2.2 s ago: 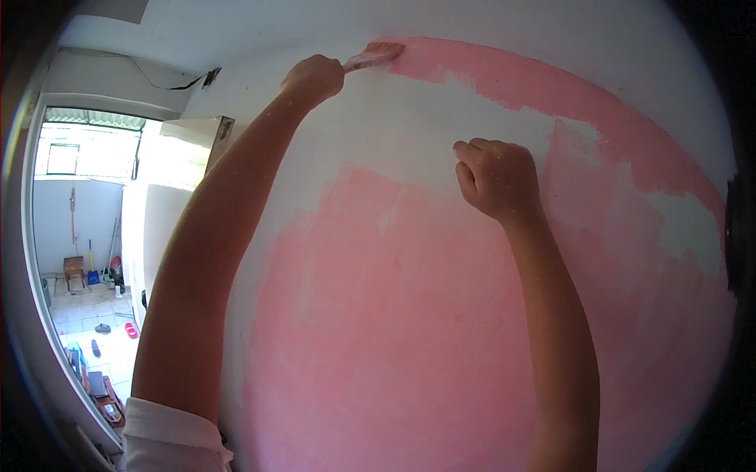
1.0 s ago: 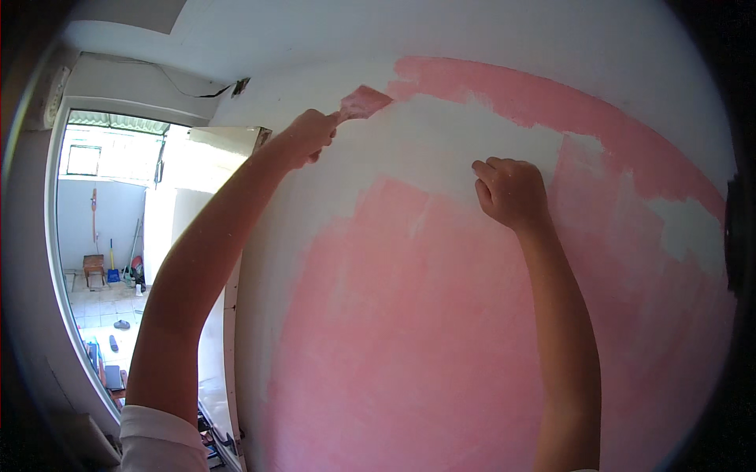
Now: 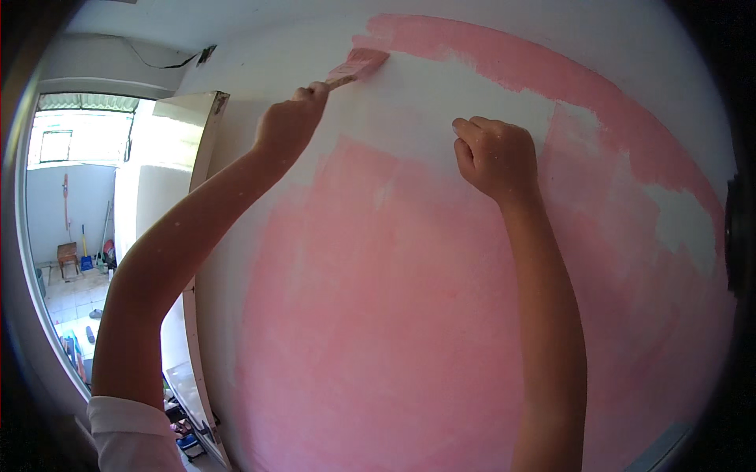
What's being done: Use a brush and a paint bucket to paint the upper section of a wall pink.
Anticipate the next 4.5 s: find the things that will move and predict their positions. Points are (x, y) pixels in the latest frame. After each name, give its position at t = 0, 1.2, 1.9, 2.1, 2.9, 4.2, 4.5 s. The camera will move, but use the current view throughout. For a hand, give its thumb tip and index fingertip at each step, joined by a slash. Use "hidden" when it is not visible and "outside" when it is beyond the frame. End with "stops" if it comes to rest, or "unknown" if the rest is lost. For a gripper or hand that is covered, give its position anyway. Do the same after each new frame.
flat paintbrush: (357, 67) (377, 44) (381, 37) (365, 54) (227, 382) (335, 442) (364, 462)
left hand: (303, 103)/(307, 89) (333, 82)/(341, 65) (329, 67)/(340, 51) (302, 69)/(317, 54) (229, 414)/(235, 417) (340, 471)/outside outside
right hand: (467, 135)/(474, 141) (463, 136)/(467, 138) (463, 134)/(469, 137) (461, 130)/(466, 133) (393, 424)/(390, 424) outside outside

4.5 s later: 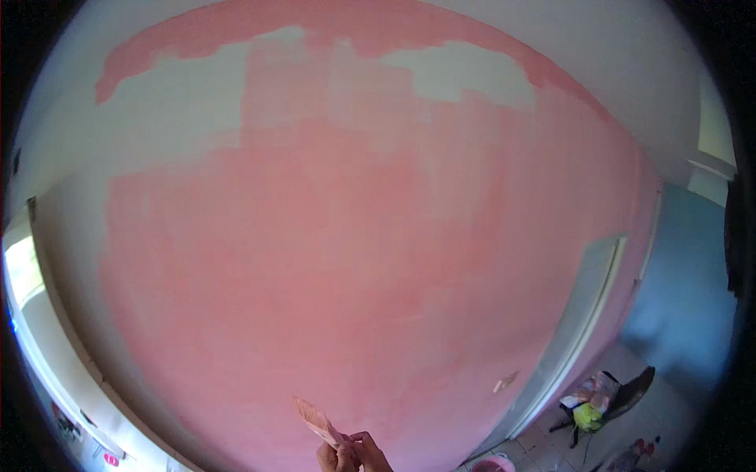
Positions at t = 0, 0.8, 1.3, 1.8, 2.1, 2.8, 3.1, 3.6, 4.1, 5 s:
flat paintbrush: (320, 426) (473, 434) (499, 453) (552, 464) outside (611, 460) (618, 457) (616, 462) (579, 434) (518, 470)
left hand: (342, 443)/(352, 450) (469, 454)/(474, 446) outside outside (502, 465)/(506, 466) (554, 435)/(553, 436) (570, 437)/(568, 439) (561, 435)/(561, 434) (540, 440)/(538, 440) outside
right hand: (356, 441)/(348, 444) (462, 450)/(451, 444) outside outside outside outside outside outside (582, 444)/(581, 449) outside

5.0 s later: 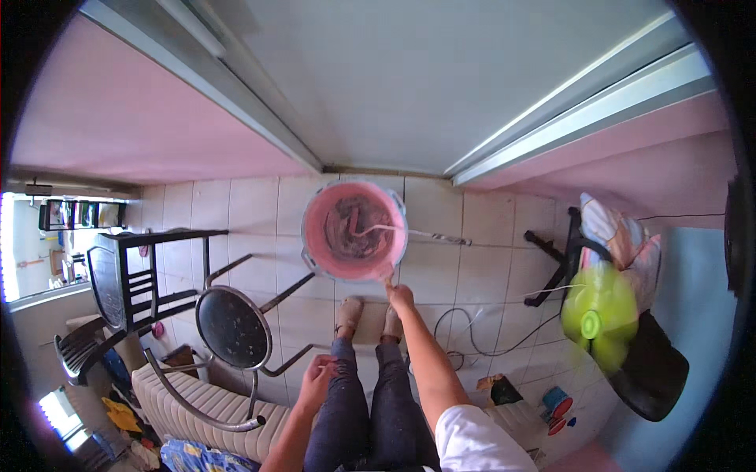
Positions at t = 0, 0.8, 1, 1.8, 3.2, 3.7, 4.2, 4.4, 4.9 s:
left hand: (334, 362)/(337, 358) (353, 348)/(356, 344) (345, 347)/(349, 343) (418, 374)/(419, 371) (604, 422)/(602, 420) (613, 411)/(613, 407) (644, 402)/(643, 399) (639, 402)/(638, 402) (609, 415)/(608, 415)
right hand: (387, 283)/(393, 293) (377, 278)/(382, 285) (377, 294)/(380, 298) (433, 449)/(427, 450) (578, 452)/(575, 453) (604, 423)/(601, 422) (594, 446)/(594, 444) (581, 445)/(582, 443) (574, 433)/(575, 429)

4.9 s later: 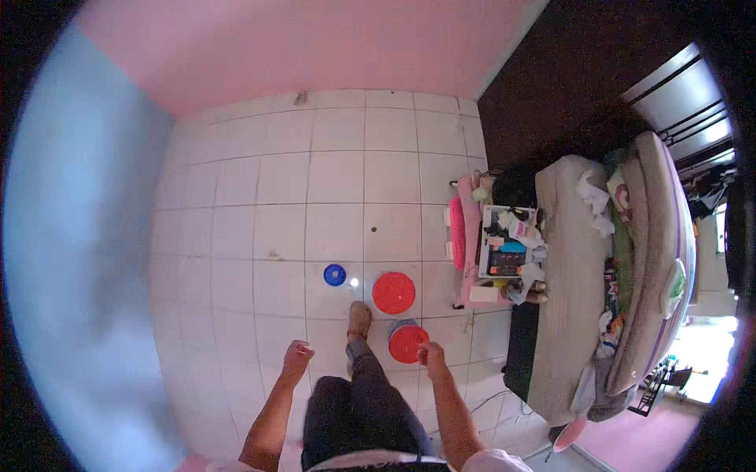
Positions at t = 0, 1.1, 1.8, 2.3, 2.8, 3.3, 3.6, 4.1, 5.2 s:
blue paint bucket with red lid: (393, 293) (397, 289) (391, 401) (452, 469) outside outside outside outside (674, 413)
clear container with blue lid: (334, 275) (315, 276) (355, 299) (492, 425) (573, 452) (621, 449) (624, 453) (638, 445) (675, 408)
left hand: (313, 351)/(309, 344) (316, 287)/(314, 263) (336, 316)/(373, 281) (471, 432)/(508, 410) (558, 457)/(582, 442) (613, 451)/(625, 444) (616, 456)/(628, 447) (632, 448)/(641, 441) (670, 411)/(679, 401)
right hand: (425, 342)/(420, 344) (400, 315)/(399, 314) (402, 418)/(390, 419) outside outside outside outside outside (678, 414)/(674, 417)

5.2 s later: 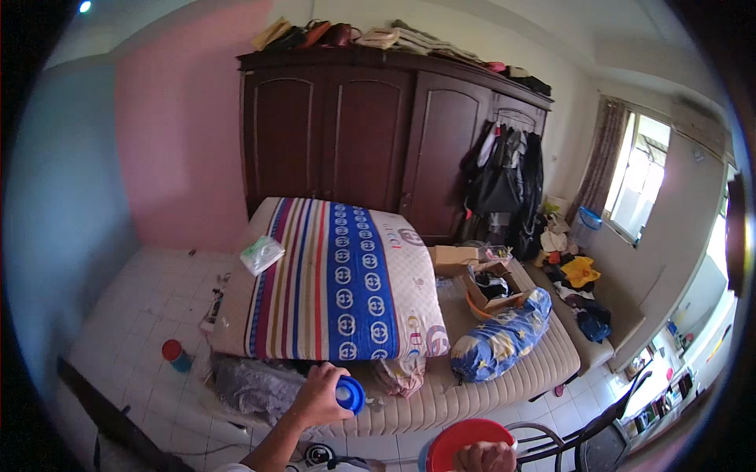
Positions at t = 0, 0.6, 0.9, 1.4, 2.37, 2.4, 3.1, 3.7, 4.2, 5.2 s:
blue paint bucket with red lid: (468, 448) (448, 450) (495, 463) outside outside outside outside outside outside outside
clear container with blue lid: (347, 395) (377, 415) (428, 416) (484, 444) (487, 442) (485, 441) (479, 419) (511, 471) outside hidden
left hand: (352, 412)/(347, 376) (377, 432)/(382, 398) (421, 431)/(443, 404) (468, 448)/(499, 444) (479, 444)/(499, 441) (477, 441)/(497, 440) (469, 418)/(491, 418) (502, 470)/(522, 468) outside unknown
right hand: (495, 446)/(480, 457) (481, 435)/(472, 454) (512, 449)/(493, 468) outside outside outside outside outside outside outside

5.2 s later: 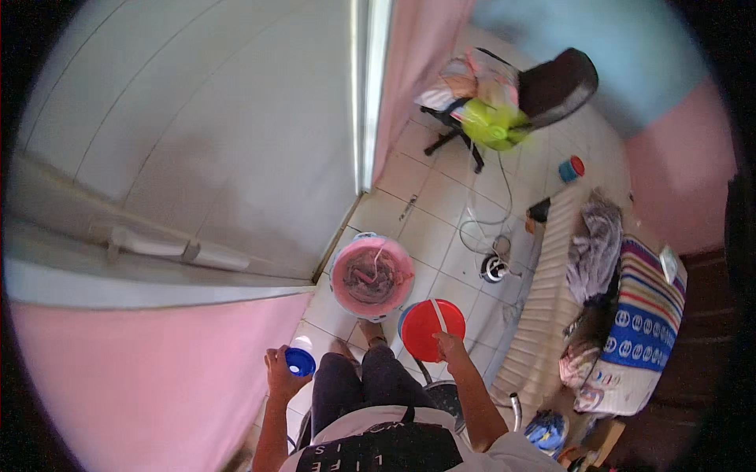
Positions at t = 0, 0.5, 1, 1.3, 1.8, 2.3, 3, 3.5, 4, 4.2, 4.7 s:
blue paint bucket with red lid: (431, 330) (434, 325) (432, 317) stops
clear container with blue lid: (299, 362) (328, 300) (350, 261) (351, 255) (348, 253) (344, 256) (375, 270) (349, 267) (341, 272) stops
round pink-stained basin: (371, 276) (371, 276) (371, 276) (371, 276) (374, 275) (384, 268) (399, 257) stops
long-handled paint roller: (380, 250) (380, 250) (380, 250) (380, 250) (380, 250) (380, 250) (380, 250) (380, 250) (408, 219) (412, 220) (428, 258)
left hand: (309, 374)/(287, 348) (331, 313)/(323, 285) (350, 272)/(346, 249) (351, 265)/(348, 243) (349, 263)/(345, 242) (346, 266)/(341, 246) (374, 280)/(373, 259) (354, 276)/(347, 257) (344, 279)/(335, 260) (353, 280)/(344, 262) (346, 278)/(338, 260)
right hand: (435, 332)/(439, 342) (453, 326)/(447, 333) (446, 318)/(442, 323) (451, 321)/(449, 324) (412, 294)/(415, 294) (429, 280)/(430, 282) (410, 283)/(414, 279) (401, 243)/(406, 240) (398, 240)/(402, 238) (402, 245)/(404, 245) (428, 263)/(425, 263)

